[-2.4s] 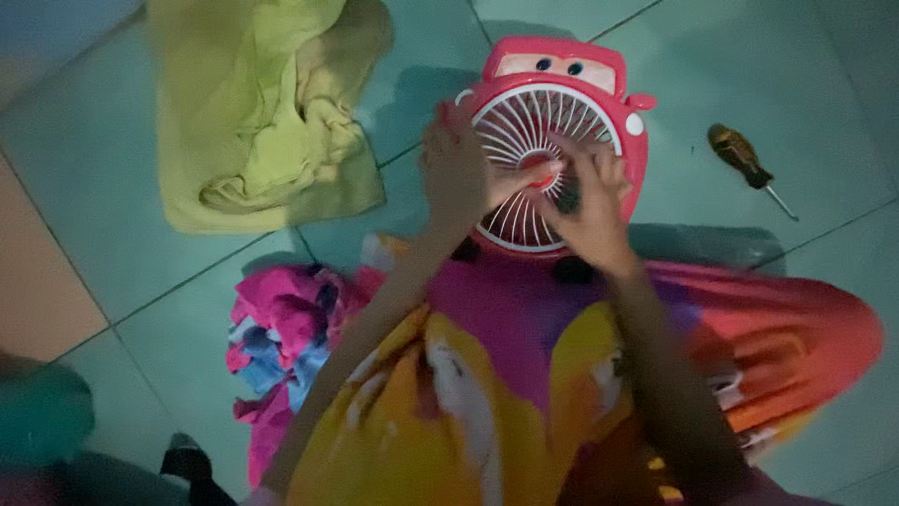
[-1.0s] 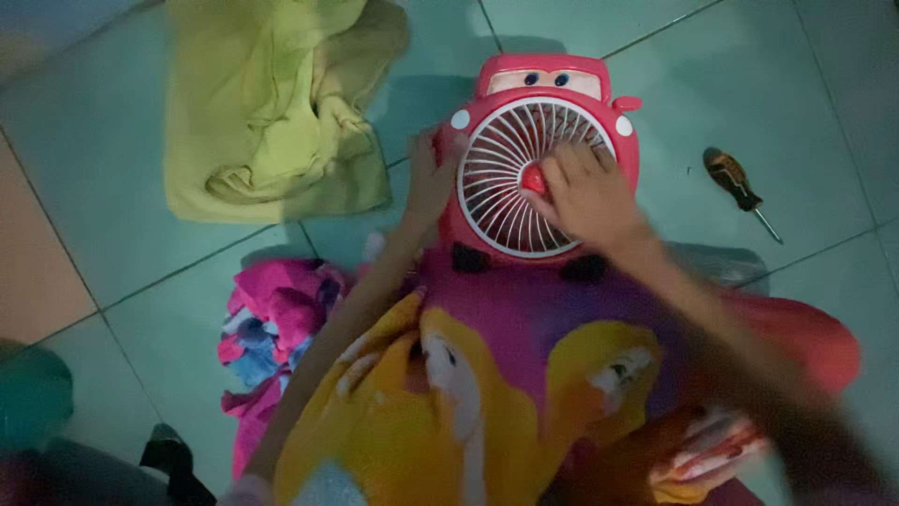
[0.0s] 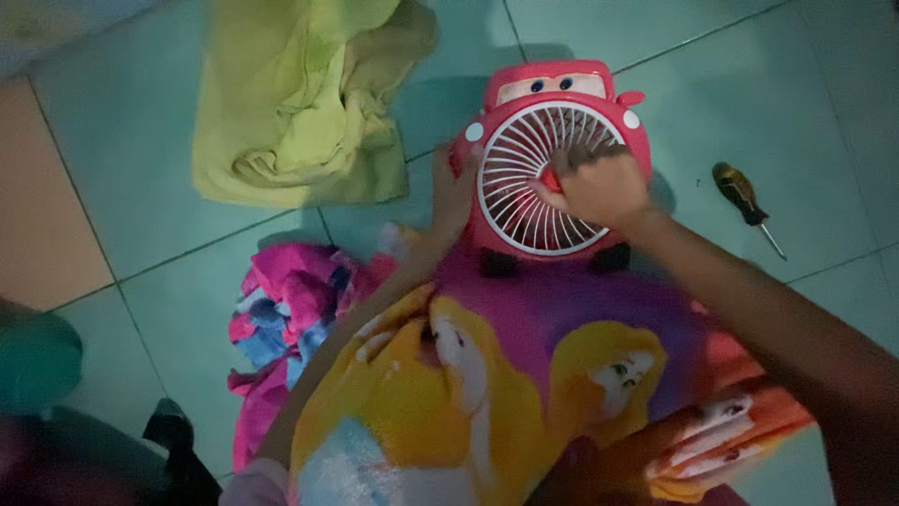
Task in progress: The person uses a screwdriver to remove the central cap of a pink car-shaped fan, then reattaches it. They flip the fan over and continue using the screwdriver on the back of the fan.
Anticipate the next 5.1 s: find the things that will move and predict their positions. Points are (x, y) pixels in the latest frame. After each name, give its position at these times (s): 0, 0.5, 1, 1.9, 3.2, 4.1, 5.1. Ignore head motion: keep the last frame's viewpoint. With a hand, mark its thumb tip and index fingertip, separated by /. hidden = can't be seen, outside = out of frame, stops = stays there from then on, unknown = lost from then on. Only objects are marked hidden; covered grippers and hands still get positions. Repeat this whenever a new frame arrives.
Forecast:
pink car-shaped fan: (552, 169) (557, 174) (555, 170) (560, 170) (585, 84) (565, 121) (543, 132)
left hand: (475, 150)/(463, 138) (481, 151)/(469, 137) (484, 148)/(474, 134) (495, 153)/(486, 142) (495, 108)/(492, 34) (386, 27)/(435, 60) (571, 173)/(568, 76)
right hand: (535, 187)/(573, 166) (542, 189)/(570, 170) (535, 184)/(569, 171) (639, 163)/(650, 152) (644, 149)/(672, 102) (605, 207)/(646, 177) (626, 212)/(626, 198)

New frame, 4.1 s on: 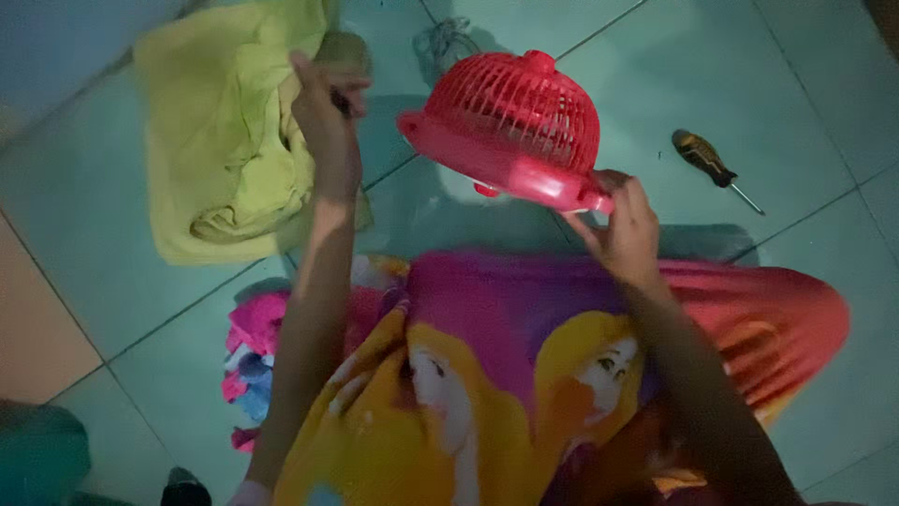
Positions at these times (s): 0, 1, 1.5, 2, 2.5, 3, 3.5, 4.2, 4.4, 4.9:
pink car-shaped fan: (506, 132) (484, 148) (481, 150) (479, 149) (483, 143) (477, 143) (485, 139) (468, 116) (470, 113) (467, 103)
small dark screw: (659, 155) (659, 155) hidden hidden hidden hidden hidden (569, 191) stops
left hand: (299, 67)/(361, 90) (521, 184)/(497, 88) (546, 176)/(535, 109) (542, 154)/(527, 96) (534, 135)/(531, 80) (545, 143)/(533, 81) (555, 183)/(556, 110) (539, 158)/(528, 80) (554, 157)/(554, 90) (563, 200)/(569, 184)
right hand: (564, 212)/(598, 177) (589, 209)/(588, 195) (704, 152)/(696, 176) (658, 170)/(668, 151) (665, 169)/(670, 152) (667, 167)/(674, 157) (665, 172)/(668, 174) (581, 188)/(577, 189) (574, 187)/(569, 188) (573, 189)/(565, 191)

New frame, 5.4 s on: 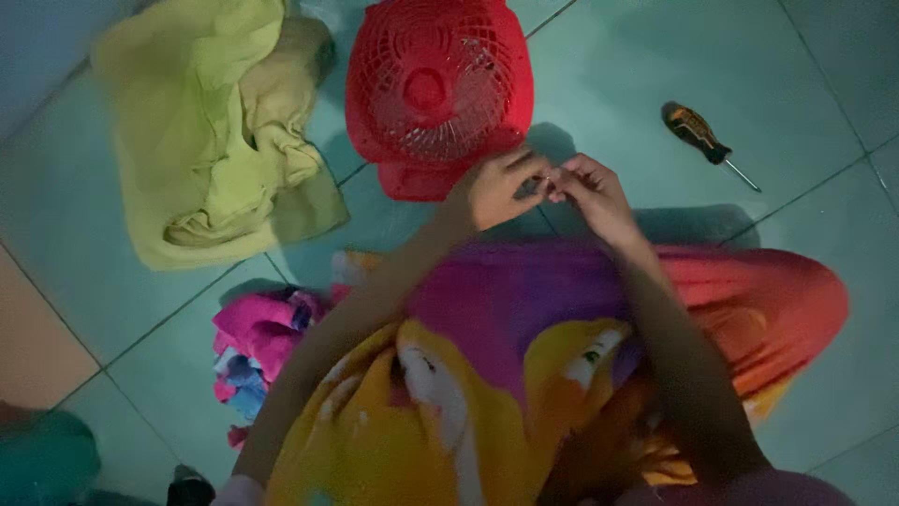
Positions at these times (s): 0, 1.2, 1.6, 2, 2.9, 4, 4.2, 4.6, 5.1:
black and orange screwdriver: (704, 139) (680, 126) (635, 131) (620, 141) (628, 145) (634, 151) (636, 154) (643, 148) (633, 154)
small dark screw: (551, 173) hidden hidden (518, 162) (516, 163) (536, 150) (539, 155) (530, 155) (521, 169)
left hand: (543, 191)/(541, 172) (492, 173)/(492, 164) (495, 164)/(501, 162) (504, 164)/(511, 162) (503, 165)/(506, 159) (520, 157)/(518, 149) (523, 160)/(521, 152) (521, 162)/(515, 152) (511, 175)/(509, 166)
right hand: (561, 174)/(552, 177) (681, 141)/(698, 121) (633, 135)/(637, 124) (615, 145)/(629, 124) (608, 150)/(622, 143) (635, 158)/(641, 143) (637, 158)/(641, 144) (642, 154)/(653, 136) (633, 162)/(645, 140)

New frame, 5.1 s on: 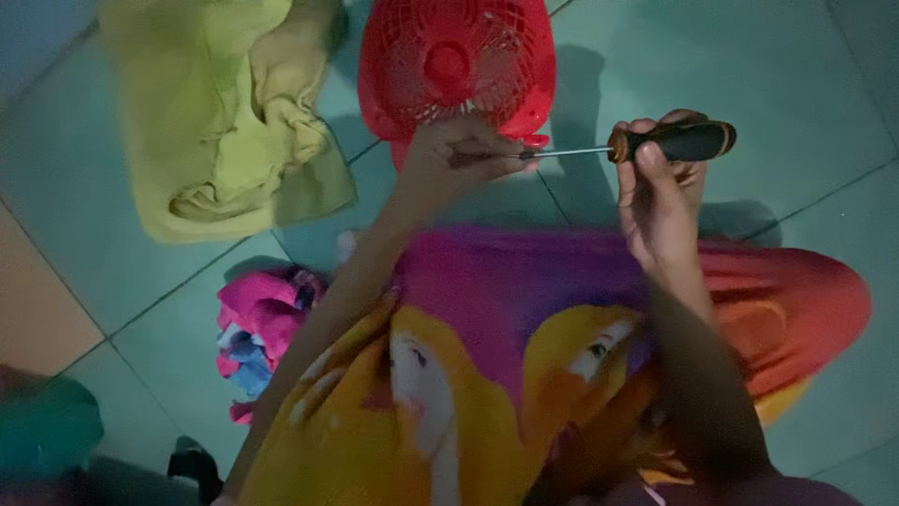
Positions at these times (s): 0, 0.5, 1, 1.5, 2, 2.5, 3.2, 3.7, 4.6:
black and orange screwdriver: (645, 143) (627, 141) (634, 136) (701, 126) (660, 137) (626, 142) (606, 158) (592, 165) (618, 159)
small dark screw: (524, 155) (517, 144) (535, 126) (582, 123) (566, 153) (536, 159) (532, 158) hidden hidden
left hand: (513, 161)/(512, 151) (506, 150)/(509, 131) (519, 178)/(515, 135) (508, 44)/outside (533, 112)/(540, 44) (539, 123)/(548, 57) (540, 121)/(547, 56) stops
right hand: (647, 149)/(661, 125) (634, 144)/(639, 127) (650, 137)/(651, 127) (736, 109)/(725, 115) (666, 128)/(720, 122) (620, 132)/(642, 134) (588, 149)/(621, 138) (574, 158)/(609, 147) (609, 149)/(649, 137)

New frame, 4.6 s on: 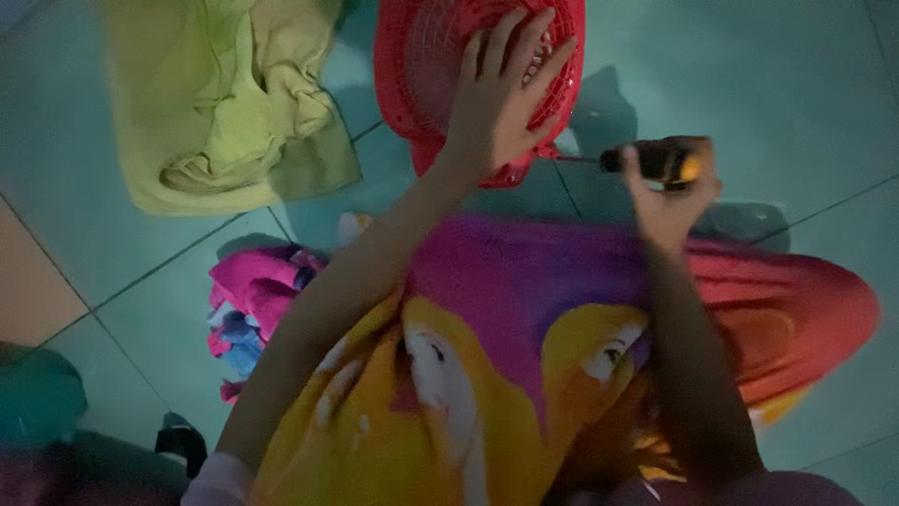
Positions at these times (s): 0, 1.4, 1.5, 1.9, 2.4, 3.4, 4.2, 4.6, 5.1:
black and orange screwdriver: (636, 160) (637, 171) (631, 173) (676, 152) (668, 147) (674, 149) (715, 152) (681, 155) (654, 148)
small dark screw: hidden hidden hidden hidden (565, 133) (571, 128) (600, 151) (583, 154) (559, 150)
left hand: (559, 111)/(574, 41) (582, 169)/(597, 153) (582, 166)/(591, 152) (557, 142)/(570, 122) (543, 133)/(558, 127) (565, 148)/(574, 121) unknown
right hand: (627, 150)/(670, 140) (597, 158)/(597, 162) (596, 158)/(595, 160) (748, 123)/(687, 138) (744, 126)/(678, 142) (748, 140)/(690, 146) (746, 132)/(729, 138) (694, 134)/(718, 132) (657, 123)/(661, 137)

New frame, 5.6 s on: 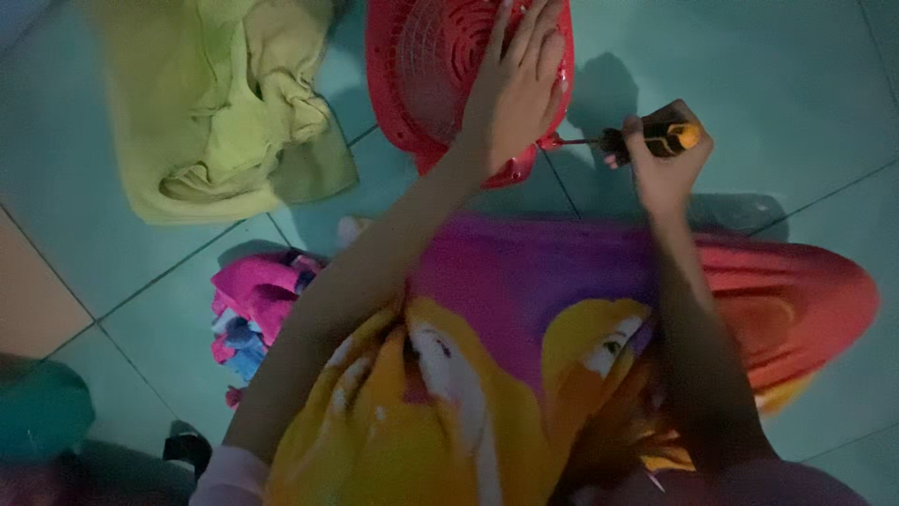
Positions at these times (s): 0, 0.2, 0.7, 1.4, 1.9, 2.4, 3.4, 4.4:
black and orange screwdriver: (635, 139) (628, 139) (611, 137) (608, 141) (605, 149) (600, 149) (598, 151) (581, 153)
left hand: (565, 73)/(550, 34) (563, 73)/(559, 37) (556, 121)/(567, 45) (545, 130)/(552, 57) (531, 130)/(544, 63) (541, 134)/(538, 31) (542, 133)/(550, 40) (553, 104)/(556, 42)
right hand: (630, 117)/(638, 133) (621, 116)/(633, 130) (586, 115)/(631, 74) (596, 151)/(625, 109) (618, 165)/(632, 135) (615, 159)/(617, 128) (590, 152)/(637, 151) (579, 172)/(602, 132)

